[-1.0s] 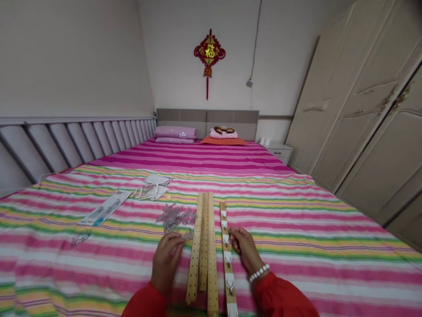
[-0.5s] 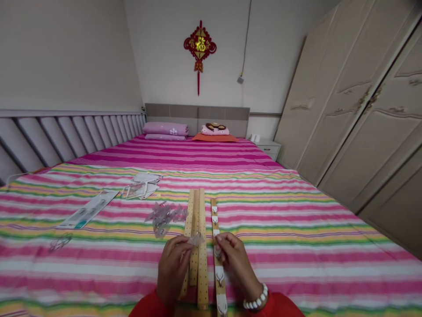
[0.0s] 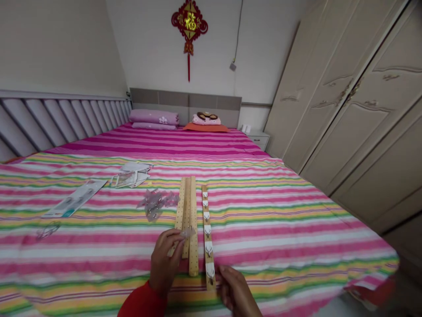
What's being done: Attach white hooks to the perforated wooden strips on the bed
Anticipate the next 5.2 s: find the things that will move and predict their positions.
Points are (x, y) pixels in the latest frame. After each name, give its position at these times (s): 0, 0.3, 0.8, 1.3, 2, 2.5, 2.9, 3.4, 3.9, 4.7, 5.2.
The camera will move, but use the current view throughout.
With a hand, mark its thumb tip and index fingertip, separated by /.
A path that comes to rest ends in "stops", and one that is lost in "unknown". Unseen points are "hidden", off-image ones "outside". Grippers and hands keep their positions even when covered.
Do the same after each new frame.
clear adhesive hook: (188, 232) (187, 241) (188, 247) (200, 248) (205, 243) (208, 231) (205, 212) (205, 187) (205, 186) (205, 189) (204, 190)
left hand: (179, 240)/(182, 239) (178, 249)/(182, 248) (179, 253)/(182, 253) (186, 255)/(192, 254) (195, 246)/(200, 248) (195, 231)/(199, 228) (207, 213)/(204, 214) (203, 190)/(202, 187) (200, 190)/(201, 188) (202, 192)/(206, 193) (203, 192)/(205, 192)
right hand: (221, 263)/(217, 275) (215, 256)/(212, 267) (213, 260)/(214, 277) (210, 249)/(206, 237) (214, 233)/(211, 238) (212, 226)/(212, 216) (208, 208)/(209, 203) (207, 186)/(206, 187) (206, 188)/(204, 188) (206, 191)/(202, 190) (206, 192)/(201, 191)

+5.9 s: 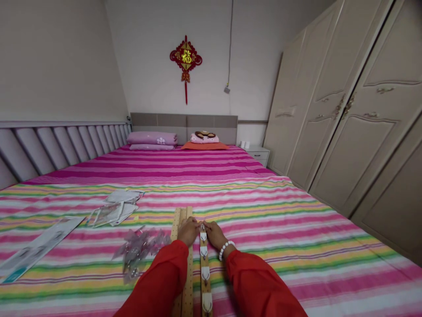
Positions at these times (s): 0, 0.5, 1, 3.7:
left hand: (201, 226)/(203, 227) (198, 231)/(202, 224) (111, 288)/(118, 277) (118, 290)/(124, 282)
right hand: (203, 226)/(200, 230) (209, 227)/(207, 220) (225, 269)/(224, 262) unknown

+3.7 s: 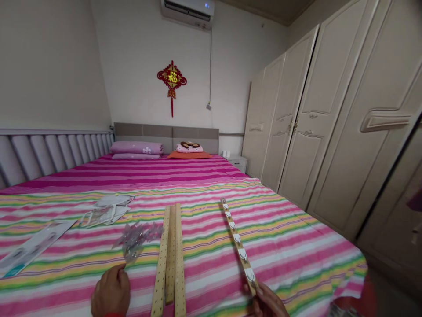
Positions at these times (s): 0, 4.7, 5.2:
clear adhesive hook: hidden (155, 249) (192, 284)
left hand: (121, 270)/(124, 267) (157, 251)/(154, 254) (191, 289)/(187, 291)

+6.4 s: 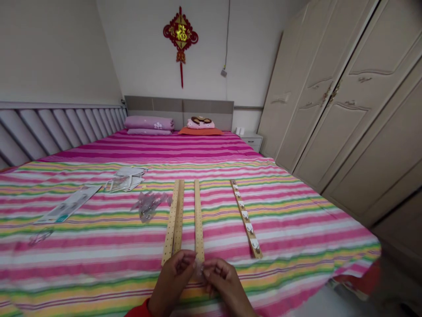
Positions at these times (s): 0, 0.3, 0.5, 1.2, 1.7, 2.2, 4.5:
clear adhesive hook: (199, 270) (200, 266) (202, 256) (201, 263) stops
left hand: (198, 262)/(196, 257) (202, 247)/(200, 244) (198, 247)/(198, 246) (196, 253)/(204, 267) (199, 252)/(203, 264) (200, 253)/(203, 269) (206, 245)/(200, 265)
right hand: (205, 269)/(204, 268) (203, 268)/(205, 269) (206, 260)/(209, 260) (203, 256)/(208, 262) (202, 257)/(206, 262) (201, 257)/(207, 262) (201, 267)/(201, 268)

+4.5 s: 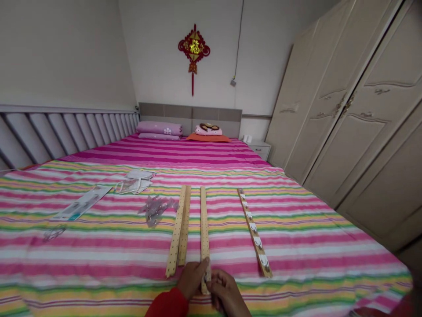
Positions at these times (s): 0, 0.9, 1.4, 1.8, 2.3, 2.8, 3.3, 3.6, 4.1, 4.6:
clear adhesive hook: hidden hidden hidden (171, 205) (198, 237) (208, 263) (207, 249) (207, 246) (206, 248) (206, 251)
left hand: (212, 257)/(205, 278) (195, 248)/(186, 266) (181, 206)/(176, 209) (173, 206)/(172, 211) (197, 240)/(197, 240) (209, 254)/(210, 252) (210, 236)/(206, 228) (209, 236)/(204, 235) (206, 243)/(204, 241) (203, 245)/(203, 243)

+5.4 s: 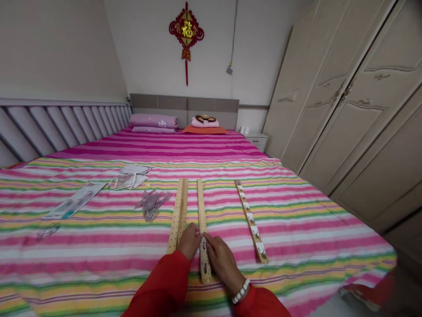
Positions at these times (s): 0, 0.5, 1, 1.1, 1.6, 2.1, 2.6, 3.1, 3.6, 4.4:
clear adhesive hook: hidden hidden hidden hidden hidden (168, 201) (191, 229) (211, 251) (206, 243) (205, 222)
left hand: (199, 235)/(198, 233) (203, 235)/(199, 232) (201, 236)/(198, 231) (196, 230)/(194, 228) (164, 198)/(163, 194) (166, 200)/(169, 200) (184, 243)/(191, 245) (206, 268)/(210, 271) (199, 247)/(202, 242) (203, 220)/(202, 222)
right hand: (209, 244)/(202, 234) (208, 244)/(203, 235) (211, 238)/(206, 232) (211, 238)/(208, 231) (212, 235)/(208, 234) (213, 235)/(209, 235) (214, 234)/(212, 238) (215, 232)/(206, 242) (213, 243)/(211, 239) (207, 224)/(210, 222)

